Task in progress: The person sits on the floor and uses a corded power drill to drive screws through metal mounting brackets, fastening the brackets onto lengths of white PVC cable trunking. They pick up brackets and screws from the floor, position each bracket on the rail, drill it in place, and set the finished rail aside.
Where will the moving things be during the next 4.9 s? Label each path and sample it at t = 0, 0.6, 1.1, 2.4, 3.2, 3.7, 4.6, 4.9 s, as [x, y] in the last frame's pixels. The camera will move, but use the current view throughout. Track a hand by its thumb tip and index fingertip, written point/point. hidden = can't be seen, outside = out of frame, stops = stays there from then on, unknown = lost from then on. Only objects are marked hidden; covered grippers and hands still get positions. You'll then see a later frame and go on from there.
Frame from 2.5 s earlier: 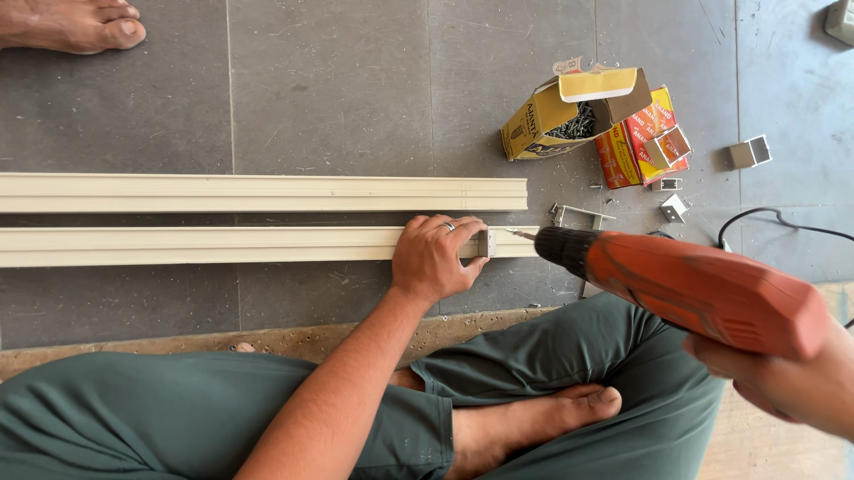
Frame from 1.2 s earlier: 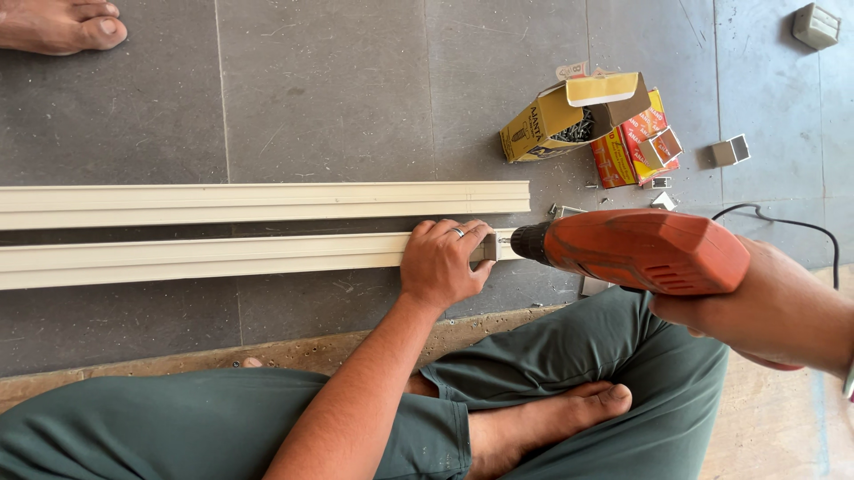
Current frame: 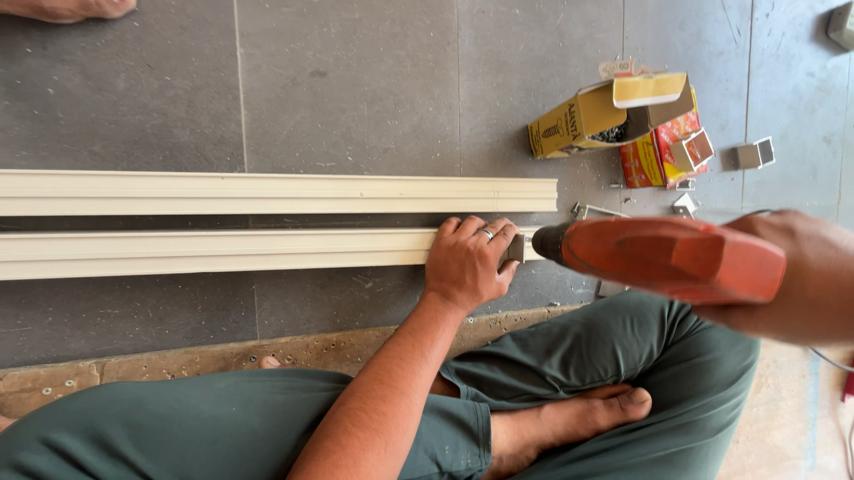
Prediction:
orange corded power drill: [660, 257] [672, 262] [670, 264] [669, 272] [662, 277] [655, 278] [655, 370] [661, 354]
right hand: [694, 311]/[682, 273] [710, 309]/[682, 264] [727, 304]/[670, 258] [710, 308]/[687, 259] [705, 289]/[688, 251] [703, 281]/[682, 248] [678, 406]/[695, 364] [679, 377]/[696, 344]

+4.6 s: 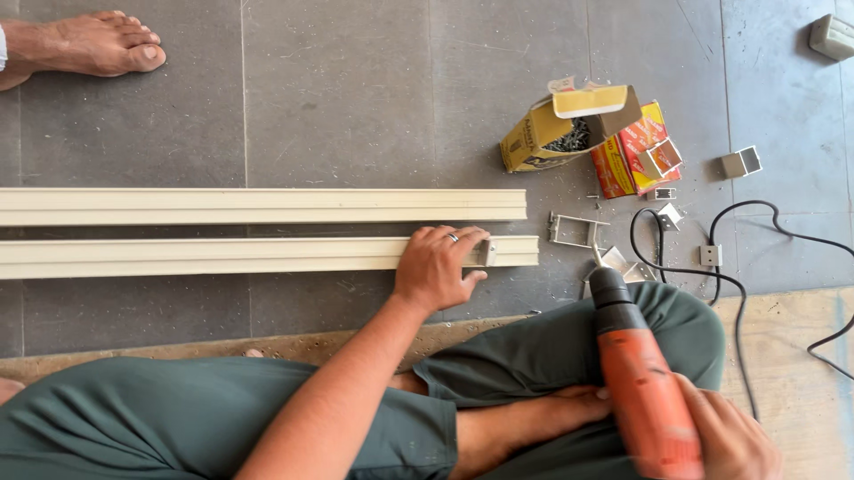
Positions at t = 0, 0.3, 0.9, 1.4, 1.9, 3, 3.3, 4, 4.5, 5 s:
orange corded power drill: [640, 380] [646, 363] [669, 329] [626, 298] [617, 292] [602, 279] [608, 277] [669, 351] [665, 344] [652, 333]
right hand: [666, 419]/[680, 372] [666, 387]/[680, 352] [668, 378]/[675, 326] [627, 348]/[640, 320] [670, 335]/[651, 299] [638, 274]/[635, 250] [670, 275]/[640, 248] [672, 405]/[691, 377] [664, 393]/[689, 377] [649, 385]/[656, 352]

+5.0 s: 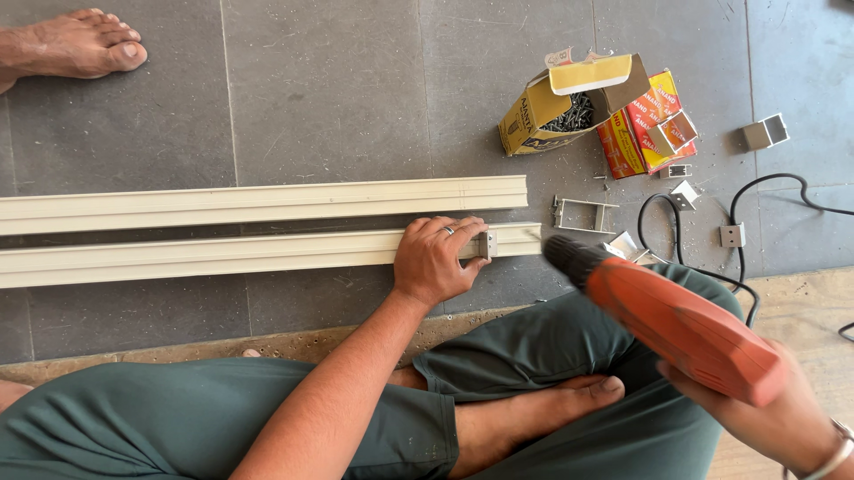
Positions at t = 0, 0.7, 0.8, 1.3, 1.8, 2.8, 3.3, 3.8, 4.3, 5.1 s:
orange corded power drill: [667, 320] [626, 297] [625, 294] [586, 234] [586, 219] [672, 316] [670, 315] [612, 347] [625, 347] [715, 280]
left hand: [485, 262]/[480, 227] [489, 260]/[484, 227] [489, 259]/[484, 226] [491, 258]/[486, 222] [493, 256]/[487, 218] [484, 262]/[476, 226] [483, 261]/[476, 223] [483, 260]/[477, 221] [481, 263]/[476, 219] [543, 113]/[535, 101]
right hand: [663, 376]/[671, 340] [632, 352]/[645, 330] [632, 350]/[652, 335] [621, 292]/[633, 256] [624, 281]/[654, 260] [679, 354]/[700, 311] [681, 364]/[699, 322] [582, 394]/[570, 377] [591, 397]/[580, 377] [706, 323]/[671, 309]

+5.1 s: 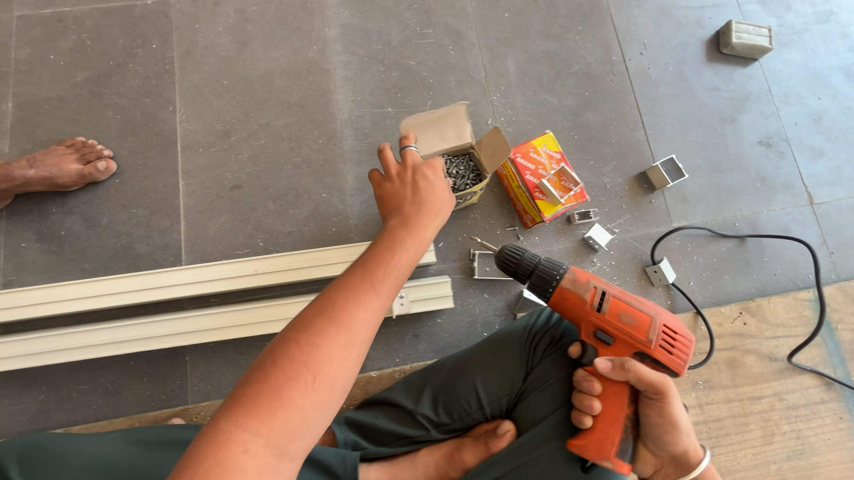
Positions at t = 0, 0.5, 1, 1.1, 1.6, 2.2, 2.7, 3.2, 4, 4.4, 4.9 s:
orange corded power drill: [607, 317] [609, 317] [569, 356] [546, 370] [534, 427] [540, 368] [522, 350] [507, 313] [535, 352] [521, 351] [514, 354]
small metal mounting bracket: [400, 303] [400, 303] [400, 303] [400, 303] [400, 303] [400, 303] [400, 303] [414, 298] stops
small metal screw: hidden hidden [369, 255] [365, 273] [382, 316] [427, 302] [411, 305] [406, 306] hidden hidden hidden
left hand: [443, 179]/[437, 170] [443, 165]/[436, 159] [366, 258]/[379, 252] [358, 277]/[372, 272] [376, 315]/[387, 314] [427, 317]/[432, 309] [414, 322]/[414, 323] [429, 317]/[419, 275] stops
right hand: [601, 361]/[576, 350] [600, 363]/[572, 349] [552, 422]/[539, 380] [535, 441]/[529, 381] [541, 463]/[550, 417] [553, 435]/[566, 416] [534, 408]/[553, 389] [521, 364]/[531, 333] [560, 394]/[545, 345] [551, 394]/[541, 343] [544, 397]/[537, 346]

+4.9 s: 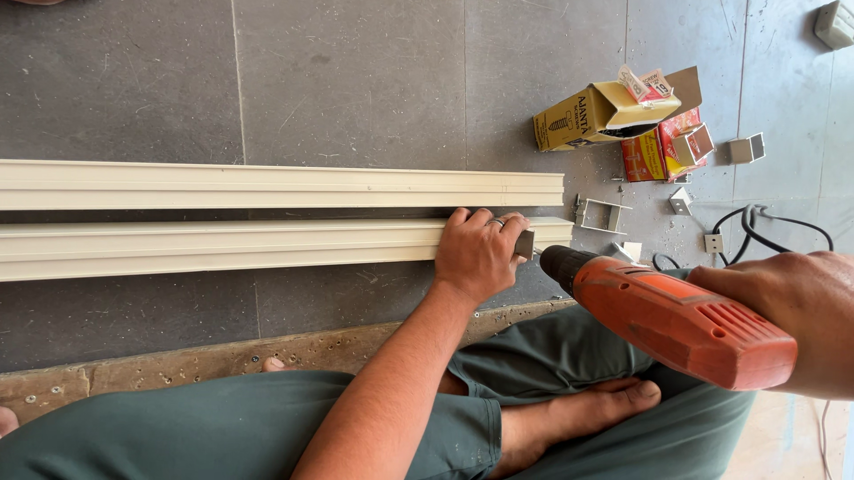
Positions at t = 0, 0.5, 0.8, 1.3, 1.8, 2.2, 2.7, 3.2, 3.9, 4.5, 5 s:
orange corded power drill: [667, 317] [666, 317] [666, 319] [669, 327] [671, 331] [670, 338] [677, 336] [670, 333] [643, 339] [628, 368] [632, 365]
left hand: [523, 258]/[520, 219] [523, 261]/[519, 217] [524, 265]/[517, 219] [522, 264]/[518, 220] [525, 264]/[519, 221] [525, 262]/[516, 222] [525, 261]/[518, 222] [524, 259]/[518, 222] [516, 264]/[512, 220] [498, 254]/[504, 219] [500, 256]/[502, 218]
right hand: [717, 365]/[692, 313] [708, 361]/[691, 310] [709, 361]/[693, 312] [711, 365]/[698, 317] [710, 372]/[691, 316] [701, 365]/[686, 313] [709, 361]/[691, 304] [704, 350]/[687, 282] [711, 360]/[665, 298] [596, 409]/[580, 388] [602, 397]/[580, 377]

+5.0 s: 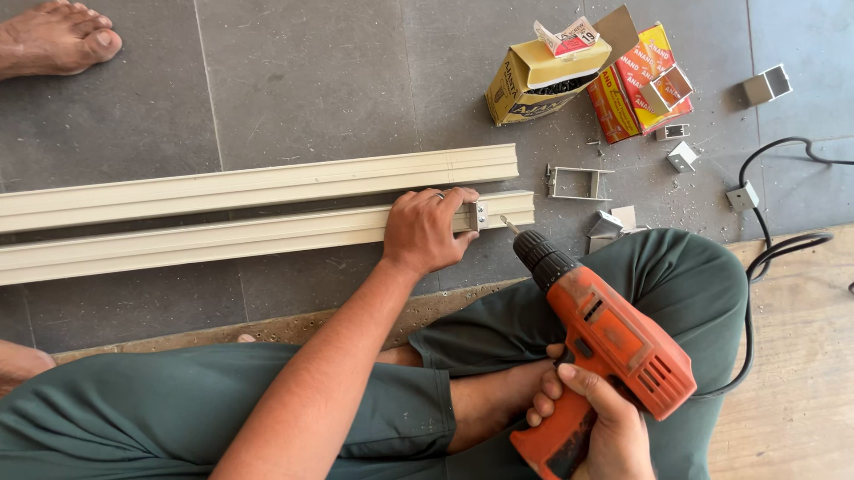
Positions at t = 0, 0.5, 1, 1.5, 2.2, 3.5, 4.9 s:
orange corded power drill: [607, 333] [638, 295] [644, 302] [632, 297] [627, 313] [569, 268] [605, 230]
small metal mounting bracket: [476, 216] [477, 218] [478, 219] [480, 221] [492, 224] [481, 215] [482, 206]
white PVC trunking rail: [246, 236] [249, 237] [251, 240] [255, 239] [269, 246] [248, 236] [246, 230]
left hand: [476, 236]/[470, 197] [485, 238]/[473, 198] [481, 245]/[474, 185] [483, 237]/[477, 199] [495, 238]/[487, 199] [487, 230]/[480, 196] [490, 226]/[474, 192]
right hand: [570, 367]/[556, 350] [600, 359]/[597, 336] [611, 363]/[617, 342] [612, 359]/[619, 343] [629, 372]/[638, 329] [617, 275]/[621, 231] [636, 279]/[654, 245]

